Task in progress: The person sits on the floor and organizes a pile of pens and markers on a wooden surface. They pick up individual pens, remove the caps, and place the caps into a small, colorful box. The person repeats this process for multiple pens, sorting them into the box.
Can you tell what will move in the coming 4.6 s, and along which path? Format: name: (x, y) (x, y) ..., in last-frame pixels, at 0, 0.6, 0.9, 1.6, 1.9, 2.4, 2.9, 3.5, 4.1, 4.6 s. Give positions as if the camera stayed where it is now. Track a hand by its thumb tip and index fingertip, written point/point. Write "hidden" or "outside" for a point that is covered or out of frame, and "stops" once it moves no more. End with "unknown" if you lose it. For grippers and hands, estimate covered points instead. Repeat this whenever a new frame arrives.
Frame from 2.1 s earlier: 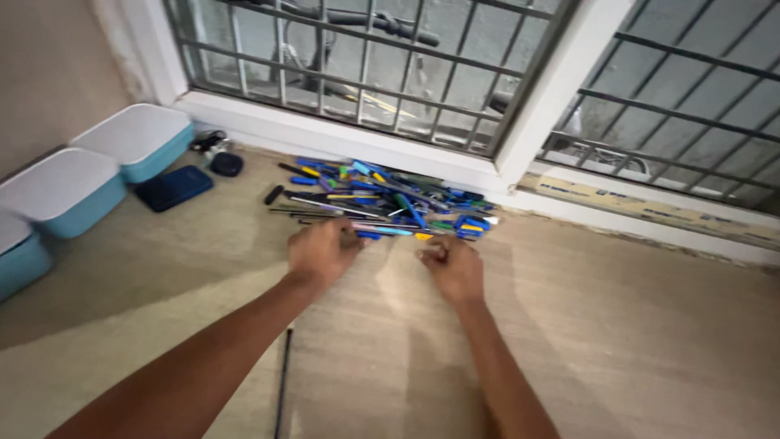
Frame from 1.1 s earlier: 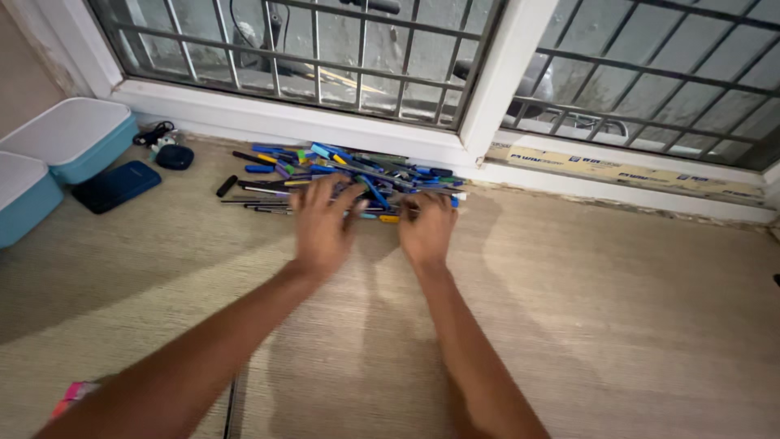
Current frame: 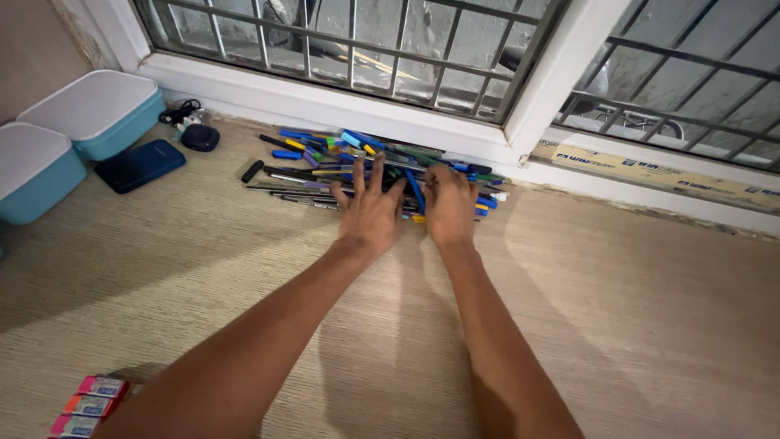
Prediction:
small blue and white eraser: hidden (448, 176) (444, 194) (320, 246) (239, 288) (176, 368) (148, 426) (140, 432) (138, 425) (138, 425)
left hand: (397, 204)/(404, 180) (401, 198)/(403, 178) (402, 203)/(412, 188) (302, 230)/(306, 230) (213, 279)/(218, 275) (133, 304)/(135, 295) (127, 311)/(126, 305) (137, 315)/(132, 308) (196, 266)/(198, 263) (316, 228)/(319, 224)
right hand: (427, 188)/(429, 179) (460, 191)/(456, 167) (452, 213)/(452, 189) (306, 276)/(301, 253) (204, 335)/(200, 301) (134, 429)/(141, 383) outside outside (196, 341)/(216, 343) (383, 246)/(393, 252)

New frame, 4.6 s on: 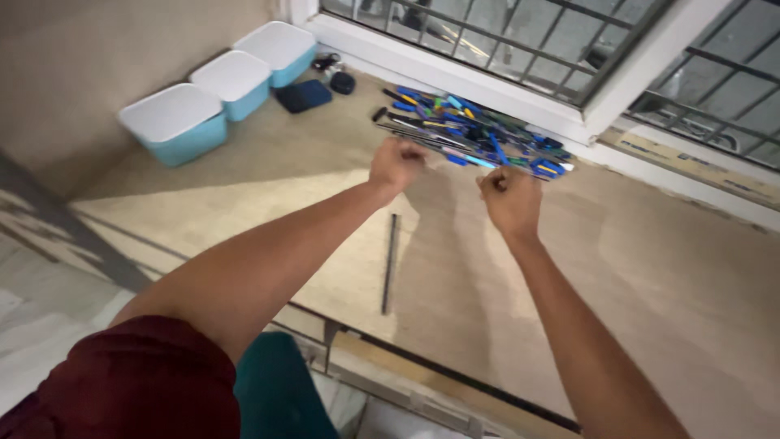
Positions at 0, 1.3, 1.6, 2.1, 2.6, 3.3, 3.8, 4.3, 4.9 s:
green and white eraser: hidden hidden hidden hidden (438, 93) (340, 188) (289, 207) (271, 214) (279, 228)
left hand: (423, 162)/(425, 160) (417, 110)/(428, 85) (412, 113)/(424, 95) (421, 97)/(429, 88) (415, 93)/(419, 79) (330, 171)/(330, 160) (285, 182)/(292, 179) (263, 210)/(278, 193) (269, 226)/(281, 217)
right hand: (480, 177)/(485, 184) (446, 101)/(444, 94) (443, 100)/(434, 92) (437, 96)/(431, 87) (433, 105)/(429, 82) (340, 199)/(340, 177) (288, 224)/(293, 196) (270, 225)/(264, 204) (306, 211)/(302, 208)

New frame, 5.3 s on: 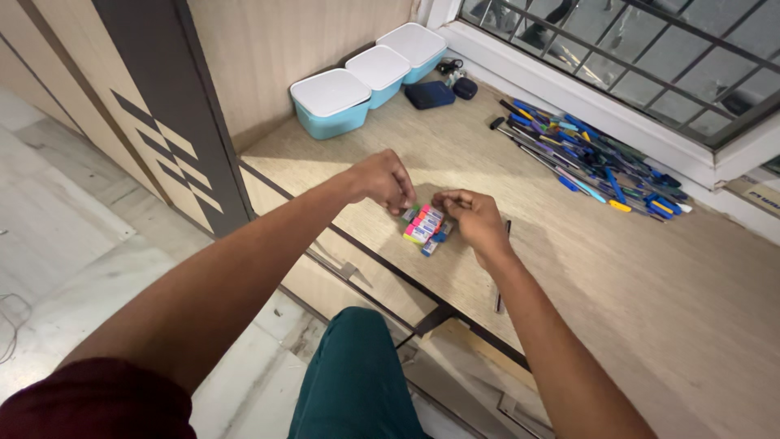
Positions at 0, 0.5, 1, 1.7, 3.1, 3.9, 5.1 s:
green and white eraser: hidden hidden hidden hidden (546, 108) (547, 77) (427, 199)
left hand: (403, 204)/(408, 200) (476, 164)/(477, 165) (546, 187)/(550, 192) (538, 166)/(544, 163) (531, 111)/(536, 109) (530, 78)/(525, 87) (420, 183)/(420, 183)
right hand: (447, 202)/(436, 198) (501, 177)/(491, 174) (591, 219)/(588, 210) (594, 216)/(597, 200) (557, 105)/(555, 101) (541, 87)/(547, 67) (420, 210)/(438, 180)

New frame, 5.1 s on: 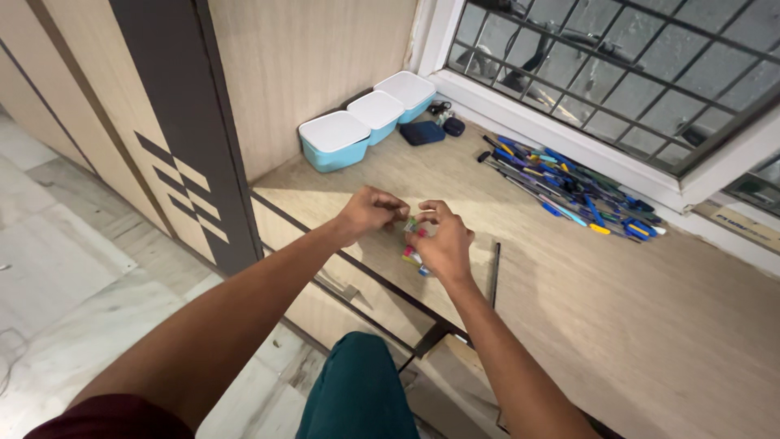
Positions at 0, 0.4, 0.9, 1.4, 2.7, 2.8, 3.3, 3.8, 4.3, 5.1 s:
green and white eraser: (412, 226) (408, 232) (408, 231) (402, 241) stops
left hand: (406, 211)/(407, 212) (396, 224)/(409, 218) (401, 226)/(408, 219) (406, 231)/(400, 226) (542, 201)/(535, 212) (542, 202)/(537, 206) (568, 204)/(551, 200) (569, 204)/(549, 203) (569, 211)/(561, 201) (564, 200)/(557, 195)
right hand: (406, 235)/(422, 208) (404, 242)/(423, 206) (403, 238)/(428, 207) (436, 227)/(454, 217) (590, 241)/(590, 238) (597, 247)/(601, 239) (586, 221)/(595, 222) (582, 218)/(589, 215) (578, 218)/(577, 213) (612, 220)/(611, 216)

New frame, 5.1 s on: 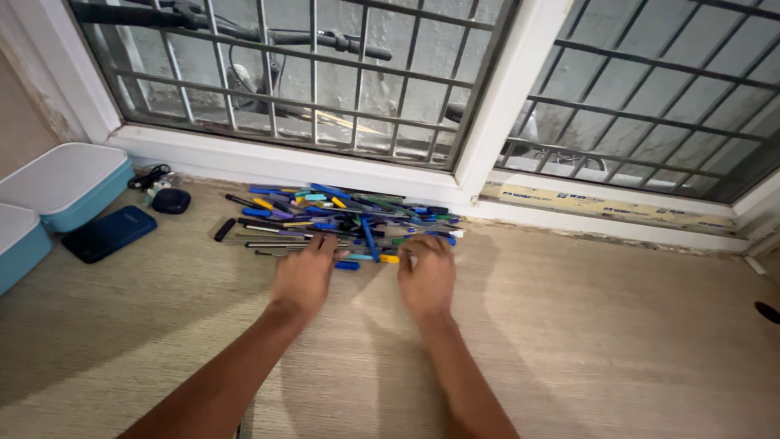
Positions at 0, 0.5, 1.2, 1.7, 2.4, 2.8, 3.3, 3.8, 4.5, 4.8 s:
teal and yellow eraser: hidden hidden hidden hidden hidden hidden (275, 211) (183, 245) (46, 335) (89, 376)
left hand: (340, 253)/(333, 246) (356, 238)/(347, 205) (327, 222)/(324, 208) (276, 215)/(272, 208) (321, 218)/(318, 198) (308, 218)/(320, 194) (269, 223)/(264, 204) (156, 276)/(146, 249) outside outside/(12, 399)
right hand: (404, 252)/(402, 248) (376, 243)/(383, 217) (385, 239)/(387, 226) (351, 270)/(347, 255) (352, 258)/(359, 248) (352, 264)/(351, 251) (348, 269)/(350, 257) (275, 263)/(282, 255) (27, 377)/(48, 328) (36, 437)/(53, 388)

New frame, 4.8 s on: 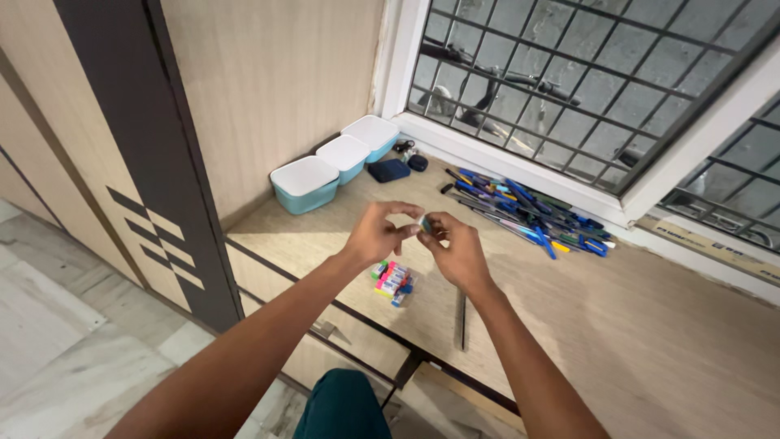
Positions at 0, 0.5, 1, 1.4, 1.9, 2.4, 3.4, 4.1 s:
teal and yellow eraser: (425, 224) (435, 265) (415, 279) stops
left hand: (419, 228)/(421, 214) (389, 258)/(390, 246) (391, 257)/(392, 250) (388, 258)/(391, 251) (401, 218)/(405, 218) (426, 196)/(430, 196) (479, 173)/(479, 171) (472, 175)/(471, 170)
right hand: (421, 234)/(426, 219) (431, 272)/(429, 250) (409, 293)/(418, 274) (404, 298)/(418, 273) (443, 258)/(455, 246) (510, 215)/(506, 211) (489, 186)/(495, 185) (490, 182)/(483, 174)

